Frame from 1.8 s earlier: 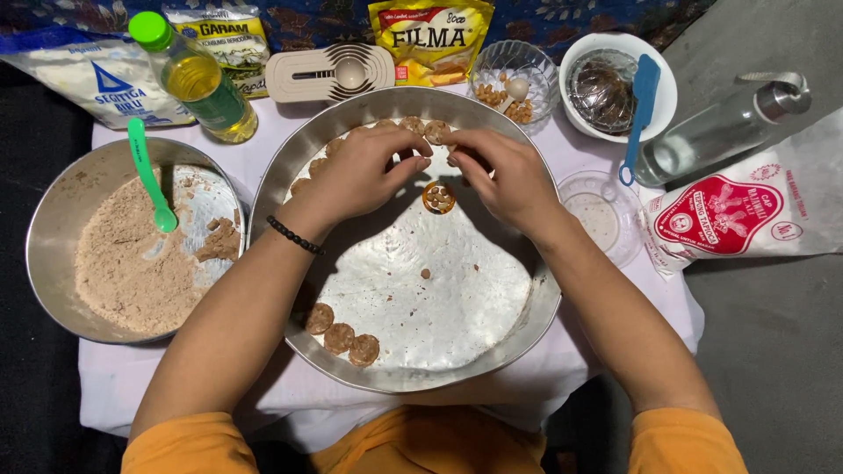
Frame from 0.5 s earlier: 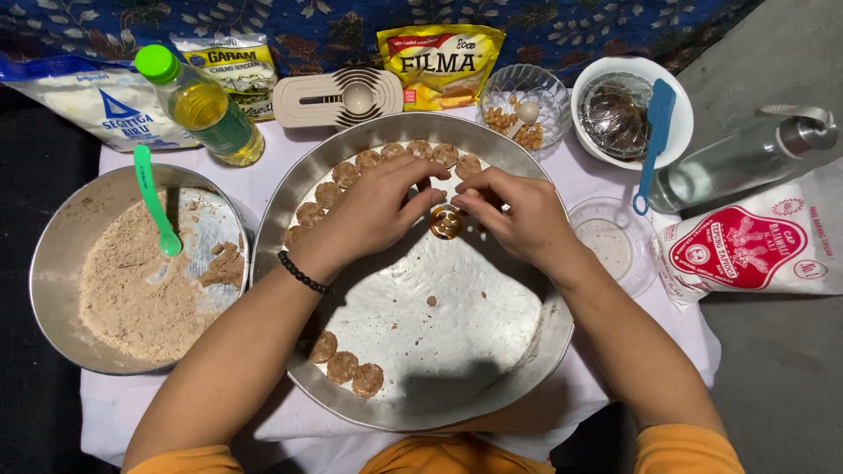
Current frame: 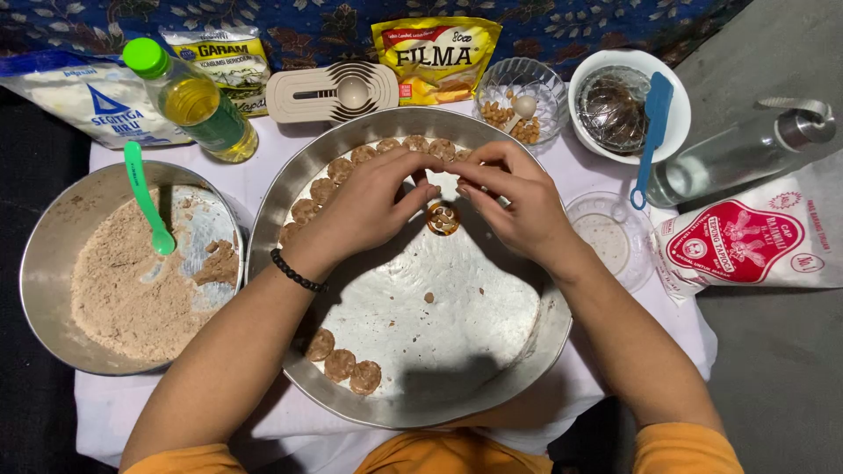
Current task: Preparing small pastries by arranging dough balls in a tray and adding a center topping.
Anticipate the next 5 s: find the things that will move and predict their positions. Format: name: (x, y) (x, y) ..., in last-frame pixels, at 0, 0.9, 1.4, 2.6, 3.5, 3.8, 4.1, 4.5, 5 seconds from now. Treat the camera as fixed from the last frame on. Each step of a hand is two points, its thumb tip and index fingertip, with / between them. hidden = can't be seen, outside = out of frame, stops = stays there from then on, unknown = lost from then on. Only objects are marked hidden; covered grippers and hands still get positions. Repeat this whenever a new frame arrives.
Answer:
small flattened brown dough piece: (441, 170) (447, 199) (451, 186) (451, 182) (450, 183) (446, 184) (451, 186) (447, 188) (453, 182)
left hand: (435, 191)/(439, 166) (445, 214)/(445, 185) (449, 202)/(439, 189) (450, 197)/(449, 180) (448, 197)/(442, 181) stops

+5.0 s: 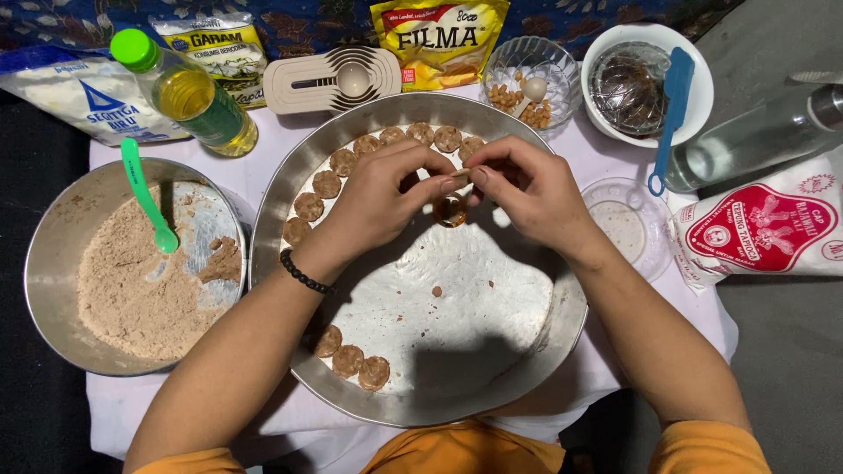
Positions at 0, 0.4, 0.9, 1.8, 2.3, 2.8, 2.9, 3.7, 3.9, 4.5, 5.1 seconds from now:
right hand: (474, 178)/(470, 165) (468, 188)/(467, 162) (470, 183)/(469, 170) (467, 187)/(465, 171) (471, 183)/(468, 148) (468, 189)/(467, 174) (470, 186)/(471, 171) (472, 187)/(467, 161) (471, 186)/(465, 159) (475, 185)/(470, 164) (470, 187)/(464, 141)

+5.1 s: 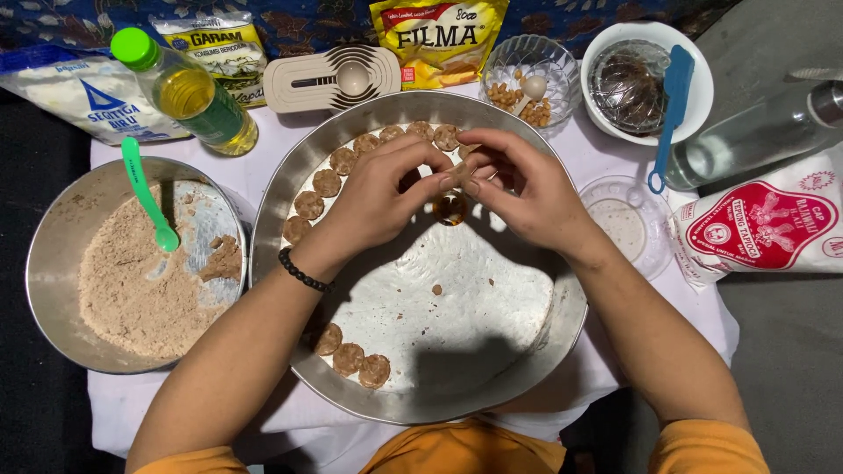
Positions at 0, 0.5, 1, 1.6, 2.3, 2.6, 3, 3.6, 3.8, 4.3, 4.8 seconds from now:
right hand: (470, 185)/(464, 138) (467, 190)/(462, 144) (468, 188)/(469, 173) (475, 177)/(472, 156) (469, 186)/(471, 170) (469, 186)/(467, 168) (472, 181)/(468, 157) (475, 174)/(468, 147) (472, 177)/(465, 154) (472, 177)/(469, 165) (464, 191)/(462, 174)

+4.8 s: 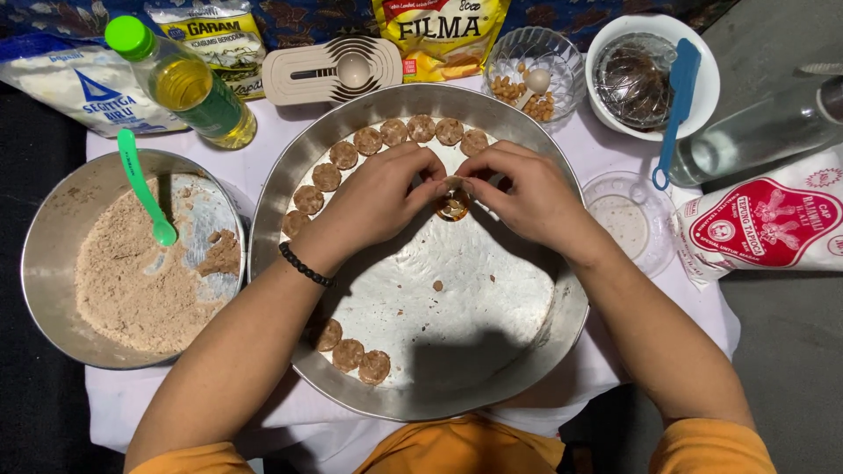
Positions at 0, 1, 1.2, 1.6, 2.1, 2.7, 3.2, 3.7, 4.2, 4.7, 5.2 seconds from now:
small flattened brown dough piece: (456, 182) (448, 202) (450, 203) stops
left hand: (447, 188)/(437, 176) (428, 196)/(428, 191) (426, 191)/(426, 189) (429, 190)/(429, 178) (455, 283)/(448, 201) (461, 290)/(446, 200) (452, 263)/(446, 195) (444, 271)/(444, 199) (454, 276)/(450, 199) stops
right hand: (466, 186)/(464, 169) (462, 201)/(464, 192) (466, 197)/(462, 188) (478, 176)/(467, 157) (492, 243)/(466, 188) (484, 247)/(463, 187) (494, 243)/(462, 181) (492, 253)/(455, 206) (488, 254)/(466, 195) (497, 246)/(464, 193) (491, 236)/(463, 187)

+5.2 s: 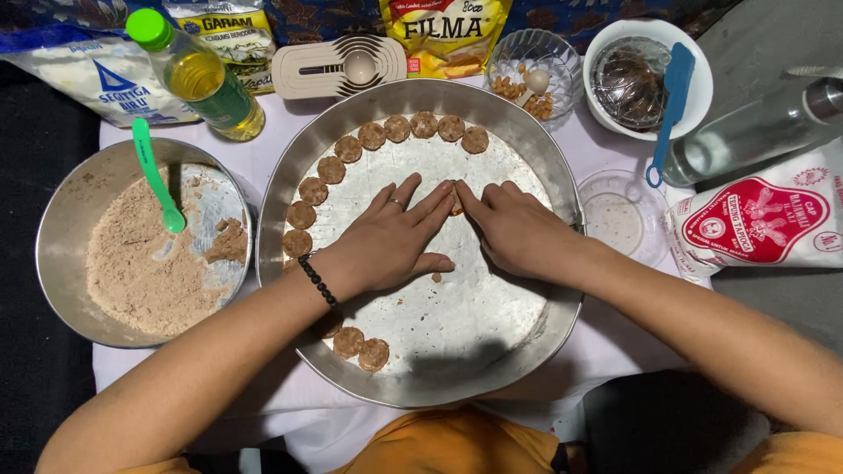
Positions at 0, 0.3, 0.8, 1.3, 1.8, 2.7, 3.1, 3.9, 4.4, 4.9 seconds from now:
left hand: (448, 269)/(447, 193) (446, 261)/(450, 193) (441, 239)/(449, 179) (436, 262)/(440, 197) (448, 280)/(442, 204) stops
right hand: (490, 230)/(463, 182) (489, 251)/(459, 206) (489, 235)/(458, 191) (488, 227)/(456, 186) (482, 231)/(456, 189) (485, 242)/(457, 197) (491, 242)/(463, 188) (488, 230)/(457, 186) (495, 245)/(464, 199) (488, 240)/(463, 194)

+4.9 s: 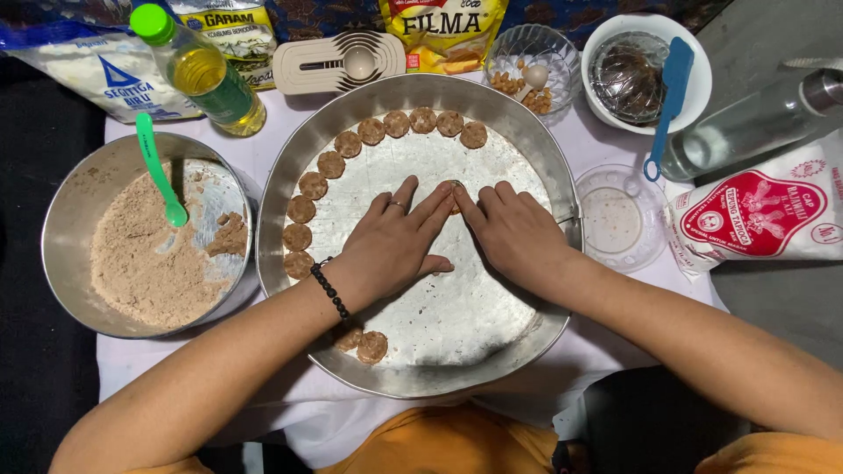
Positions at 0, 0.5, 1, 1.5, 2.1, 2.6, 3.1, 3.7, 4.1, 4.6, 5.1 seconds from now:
left hand: (449, 270)/(448, 195) (437, 250)/(436, 192) (437, 254)/(435, 190) (451, 268)/(444, 196) (452, 271)/(446, 198) (442, 259)/(443, 204) (448, 264)/(441, 203) (444, 262)/(445, 193) (444, 260)/(441, 191) (435, 243)/(429, 181) (413, 225)/(415, 185)

